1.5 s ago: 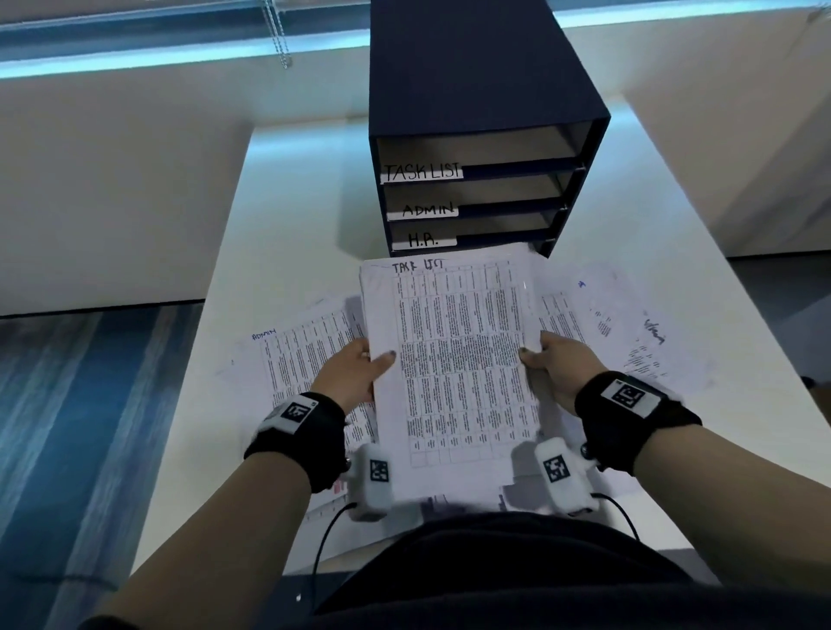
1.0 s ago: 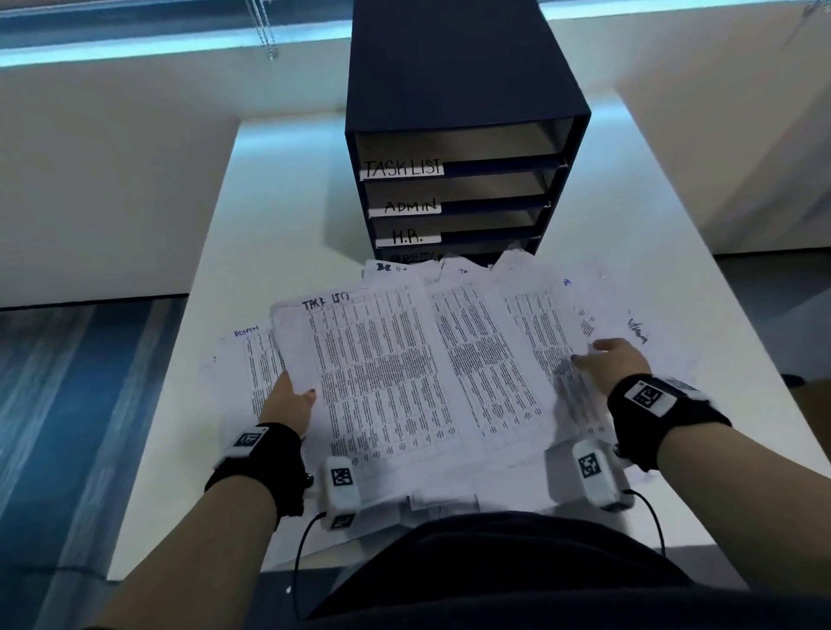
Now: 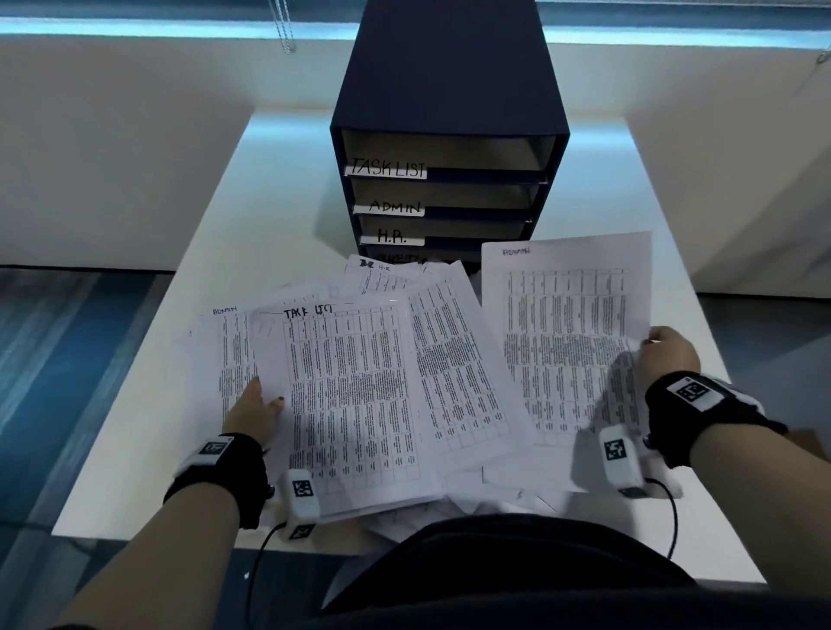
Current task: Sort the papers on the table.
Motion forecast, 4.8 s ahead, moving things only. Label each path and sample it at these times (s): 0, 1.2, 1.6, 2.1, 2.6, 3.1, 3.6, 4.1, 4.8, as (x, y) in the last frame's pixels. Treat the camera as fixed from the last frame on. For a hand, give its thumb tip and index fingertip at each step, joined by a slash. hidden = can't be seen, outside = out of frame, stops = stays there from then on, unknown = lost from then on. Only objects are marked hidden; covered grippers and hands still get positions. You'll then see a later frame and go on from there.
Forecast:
paper stack headed TASK LIST: (348, 396) (352, 392) (358, 396) (355, 389) (350, 393) (349, 392) (350, 390) (316, 376) (332, 392)
table sheet with blue H.R. heading: (487, 304) (487, 304) (487, 304) (487, 304) (477, 343) (528, 352) (542, 337) (477, 268) (360, 358)
left hand: (277, 401)/(267, 387) (285, 397)/(291, 385) (290, 389)/(289, 379) (284, 382)/(277, 377) (283, 388)/(270, 383) (282, 389)/(268, 379) (282, 389)/(276, 376) (247, 391)/(239, 373) (265, 394)/(266, 385)
right hand: (652, 349)/(640, 341) (511, 355)/(503, 347) (502, 340)/(498, 365) (468, 372)/(463, 384) (539, 364)/(568, 375) (627, 353)/(628, 364) (631, 292)/(623, 291) (565, 204)/(573, 222) (471, 358)/(456, 351)

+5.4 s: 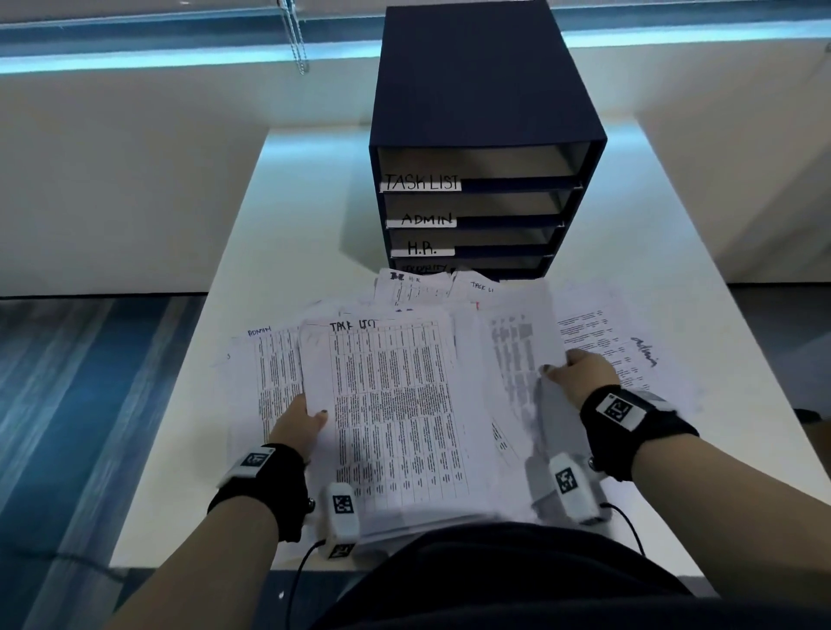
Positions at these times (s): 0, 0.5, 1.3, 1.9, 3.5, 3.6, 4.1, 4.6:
table sheet headed Security with red mark: (519, 364) (587, 330) hidden hidden hidden hidden hidden hidden
sheet with black cursive Admin heading: (600, 340) (600, 340) (600, 340) (576, 371) (495, 405) (487, 403) hidden hidden
table sheet with red I.T heading: hidden hidden (539, 321) (539, 321) (539, 321) (539, 321) (542, 371) (593, 344)
right hand: (545, 367)/(553, 376) (663, 291)/(675, 303) (523, 369)/(524, 353) (656, 386)/(681, 393) (531, 376)/(525, 359) (542, 372)/(544, 360) (547, 380)/(557, 388) (671, 334)/(674, 343)

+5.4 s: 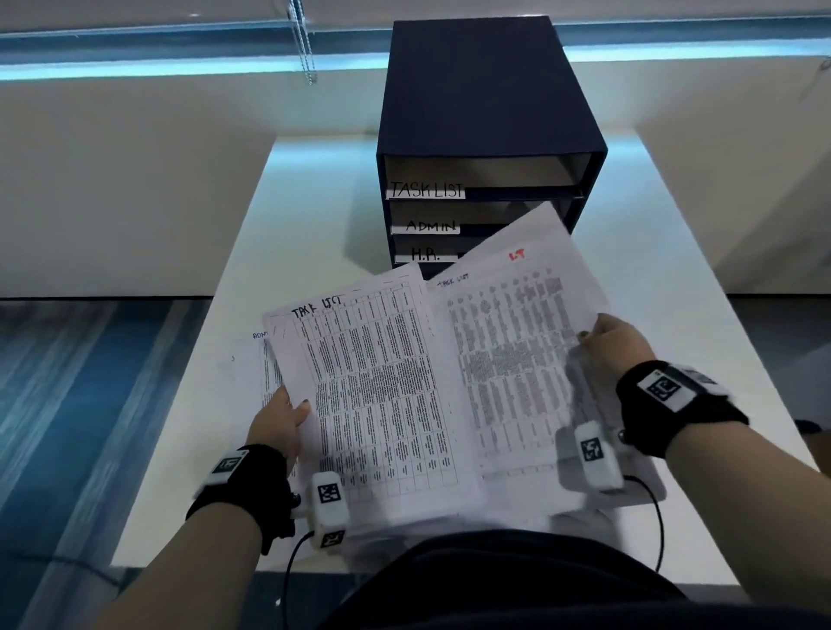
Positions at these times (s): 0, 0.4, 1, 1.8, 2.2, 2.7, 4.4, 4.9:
paper stack headed TASK LIST: (370, 392) (366, 403) (359, 419) (358, 436) (351, 412) (371, 392) (380, 404) (413, 394)
table sheet with red I.T heading: (513, 357) (474, 387) (465, 389) (465, 389) (465, 389) (465, 389) hidden hidden
printed text sheet: hidden (527, 336) (527, 336) (496, 335) (505, 349) (510, 385) hidden hidden
printed table sheet: hidden hidden hidden hidden (530, 337) (530, 337) (496, 385) hidden
right hand: (583, 335)/(595, 344) (527, 378)/(522, 380) (551, 338)/(570, 320) (535, 335)/(547, 315) (551, 382)/(563, 378) (510, 420)/(512, 420) (505, 366)/(512, 363) (634, 375)/(665, 377)

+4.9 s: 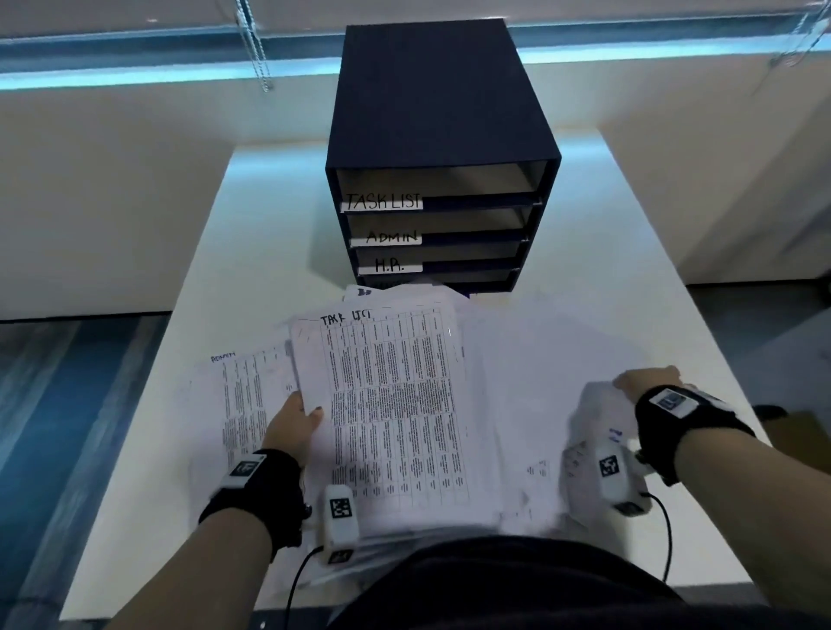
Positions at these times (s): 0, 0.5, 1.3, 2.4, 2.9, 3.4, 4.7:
paper stack headed TASK LIST: (390, 409) (394, 408) (398, 409) (349, 423) (272, 365) (352, 385) (376, 434)
sheet with bold black ADMIN heading and blank back: (552, 370) (606, 368) (732, 290) (455, 426) (463, 418) (460, 404) (461, 413)
table sheet with small blue ADMIN heading: hidden hidden hidden hidden hidden (515, 349) (573, 390)
left hand: (316, 410)/(310, 406) (327, 407)/(310, 395) (329, 420)/(310, 412) (319, 419)/(310, 397) (205, 384)/(198, 385) (281, 387)/(277, 374) (302, 433)/(292, 425)
right hand: (611, 380)/(642, 381) (634, 357)/(657, 367) (688, 254)/(683, 254) (524, 408)/(552, 414) (535, 401)/(546, 411) (491, 389)/(487, 404) (622, 394)/(630, 389)

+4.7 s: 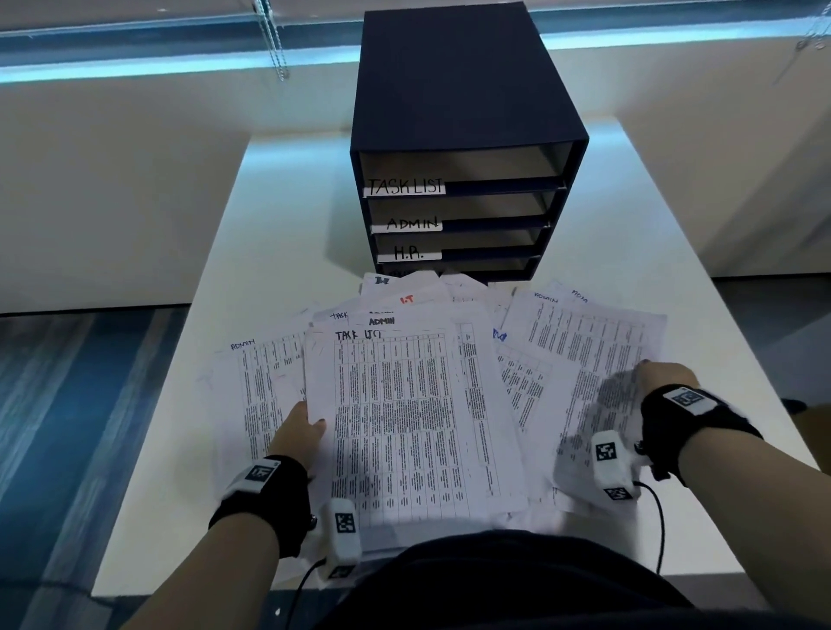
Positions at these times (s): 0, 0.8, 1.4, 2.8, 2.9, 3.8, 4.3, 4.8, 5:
paper stack headed TASK LIST: (392, 422) (373, 414) (361, 397) (398, 402) (400, 403) (358, 387) (376, 386) (407, 419) (405, 420)
table sheet with small blue ADMIN heading: (591, 377) (615, 295) (500, 377) (492, 409) (492, 409) (492, 409) hidden hidden hidden
table sheet with small red mark: hidden hidden hidden (591, 369) (600, 363) (544, 232) (486, 379) (496, 389) (496, 389)
densely printed sheet: (609, 372) (609, 372) (609, 372) (609, 372) (609, 372) (609, 372) (609, 372) (593, 406) (589, 416)
left hand: (319, 421)/(308, 414) (303, 419)/(295, 404) (303, 407)/(295, 402) (325, 403)/(319, 400) (326, 403)/(320, 399) (291, 399)/(287, 400) (309, 395)/(310, 387) (337, 406)/(331, 400) (336, 409)/(327, 407)
right hand: (641, 380)/(648, 375) (709, 253)/(708, 239) (563, 343)/(561, 339) (650, 367)/(660, 380) (665, 358)/(671, 370) (628, 211)/(621, 225) (513, 358)/(525, 381) (572, 363)/(597, 342) (554, 362)/(596, 370)

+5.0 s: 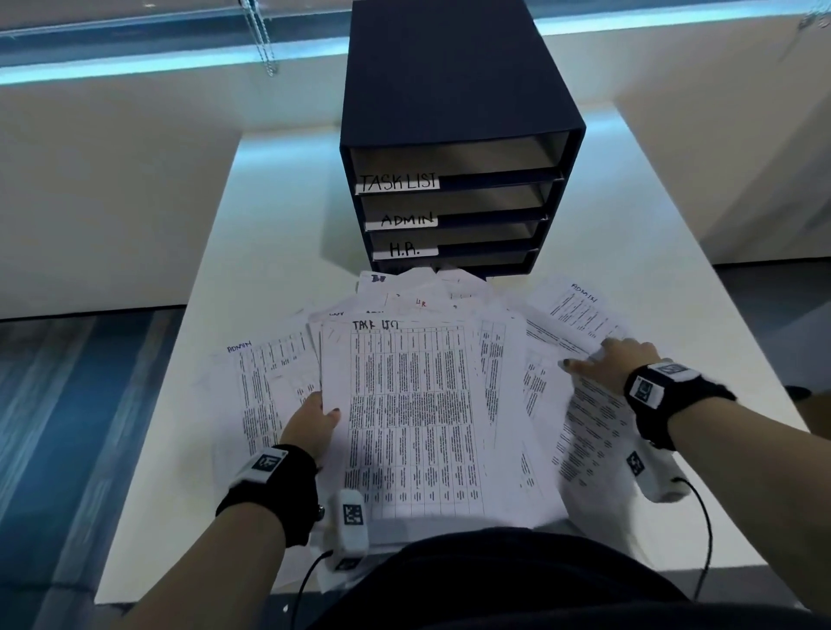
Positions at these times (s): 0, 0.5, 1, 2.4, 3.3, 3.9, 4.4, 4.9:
paper stack headed TASK LIST: (405, 418) (405, 417) (403, 415) (353, 393) (384, 404) (385, 404) (387, 413) (390, 414)
densely printed sheet: (591, 409) (604, 374) (627, 376) hidden hidden hidden hidden hidden
creased sheet with black HR heading: hidden hidden hidden (515, 352) (523, 345) (524, 350) (534, 349) (545, 357)
left hand: (334, 409)/(326, 407) (334, 408)/(328, 406) (334, 406)/(327, 393) (292, 404)/(279, 409) (312, 398)/(318, 400) (314, 398)/(322, 389) (314, 407)/(316, 409) (318, 405)/(322, 407)
right hand: (555, 356)/(597, 362) (652, 343)/(657, 358) (710, 371)/(704, 370) (509, 344)/(518, 329) (515, 309)/(518, 284) (513, 308)/(532, 319) (540, 323)/(527, 309) (547, 315)/(537, 304)

